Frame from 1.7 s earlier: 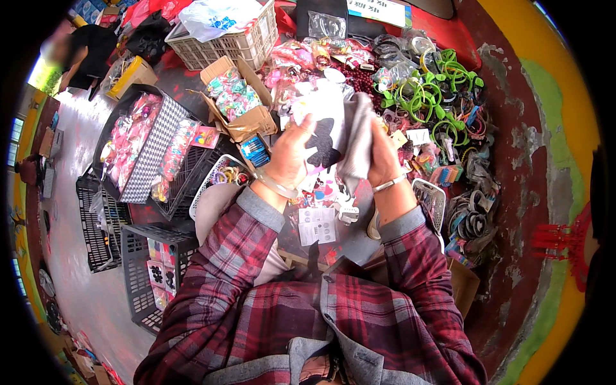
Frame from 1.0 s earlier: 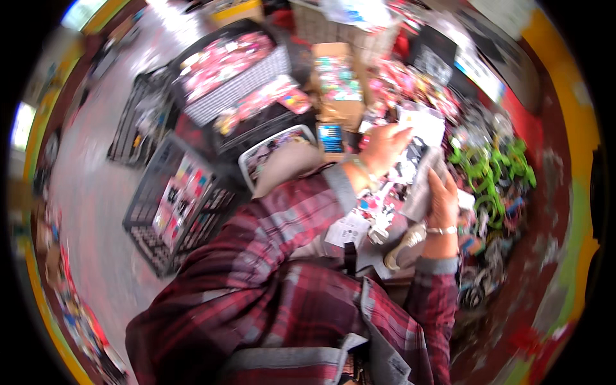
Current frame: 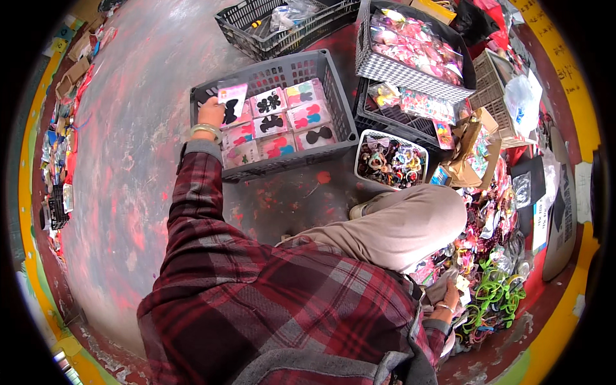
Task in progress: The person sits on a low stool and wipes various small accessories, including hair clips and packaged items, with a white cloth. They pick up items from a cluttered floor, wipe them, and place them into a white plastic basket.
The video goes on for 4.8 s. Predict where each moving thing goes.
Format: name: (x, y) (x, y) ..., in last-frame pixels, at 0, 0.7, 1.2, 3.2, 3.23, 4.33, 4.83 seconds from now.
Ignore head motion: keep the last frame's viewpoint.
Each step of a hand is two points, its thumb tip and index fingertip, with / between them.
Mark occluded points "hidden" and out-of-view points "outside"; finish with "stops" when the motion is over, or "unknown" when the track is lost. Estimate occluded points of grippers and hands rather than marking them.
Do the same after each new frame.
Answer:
packaged black bow hair clip card: (232, 106) (273, 125) (266, 125) hidden hidden hidden hidden
grey-white wiping cloth: (439, 287) (431, 296) (429, 293) (457, 318) (456, 317) (523, 264) (519, 254)
packaged white accessory card with printed back: hidden hidden hidden (416, 210) (415, 209) (508, 266) (498, 265)
left hand: (219, 105)/(219, 104) (266, 121)/(267, 112) (263, 132)/(262, 128) (411, 227)/(422, 210) (412, 225)/(422, 209) (528, 238)/(527, 263) (517, 246)/(519, 259)
right hand: (451, 276)/(448, 276) (441, 287)/(444, 291) (436, 286)/(435, 287) (469, 320)/(468, 313) (470, 320)/(468, 312) (515, 272)/(529, 269) (511, 264)/(524, 258)

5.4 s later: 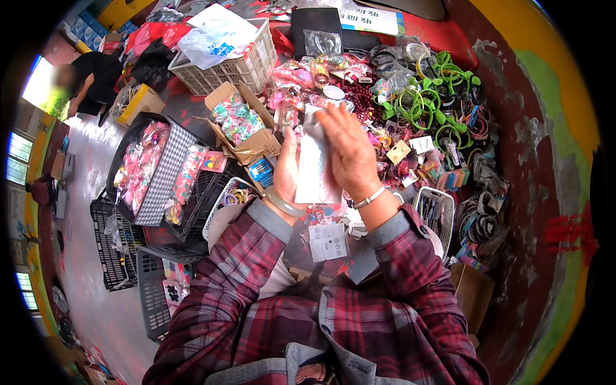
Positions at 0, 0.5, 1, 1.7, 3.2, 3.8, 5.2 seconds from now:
grey-white wiping cloth: (313, 119) (346, 123) (382, 128) (284, 146) (357, 153) hidden (296, 147)
packaged white accessory card with printed back: (315, 167) (325, 163) (309, 142) (308, 123) (309, 139) (307, 125) (316, 119)
left hand: (291, 127)/(330, 121) (311, 160)/(327, 148) (293, 128)/(309, 114) (267, 127)/(302, 123) (290, 128)/(309, 118) (298, 123)/(314, 123) (286, 127)/(314, 119)
right hand: (332, 136)/(323, 114) (355, 130)/(347, 110) (408, 106)/(398, 90) (298, 168)/(299, 136) (363, 124)/(351, 127) (308, 160)/(307, 139) (308, 163)/(307, 133)

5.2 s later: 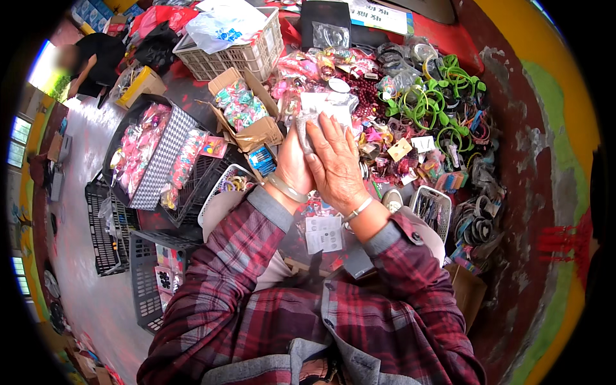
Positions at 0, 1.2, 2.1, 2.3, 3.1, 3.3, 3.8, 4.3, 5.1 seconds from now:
grey-white wiping cloth: (304, 135) (361, 146) (368, 162) (365, 164) (354, 171) (356, 177) (380, 170) (400, 138) (308, 152)
packaged white accessory card with printed back: (325, 108) (309, 125) (334, 152) (332, 152) (316, 182) (317, 183) (314, 184) (319, 154) (323, 121)
left hand: (294, 113)/(323, 108) (284, 104)/(311, 96) (335, 149)/(347, 134) (335, 149)/(346, 135) (327, 172)/(338, 164) (330, 174)/(336, 170) (326, 176)/(331, 174) (314, 137)/(328, 128) (299, 125)/(328, 121)
right hand: (315, 152)/(316, 120) (380, 123)/(370, 120) (368, 134)/(367, 124) (369, 130)/(368, 124) (355, 167)/(344, 134) (349, 164)/(344, 147) (384, 141)/(385, 132) (426, 115)/(407, 106) (310, 165)/(310, 134)

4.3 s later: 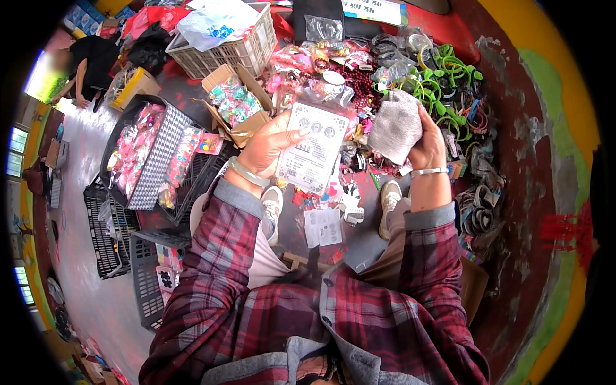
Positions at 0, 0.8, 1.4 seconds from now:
grey-white wiping cloth: (395, 127) (300, 145) (301, 144)
packaged white accessory card with printed back: (312, 146) (315, 113) (329, 117)
left hand: (306, 129)/(320, 119) (290, 118)/(320, 113) (295, 122)/(322, 115)
right hand: (420, 102)/(401, 95) (303, 157)/(301, 126) (308, 155)/(301, 128)

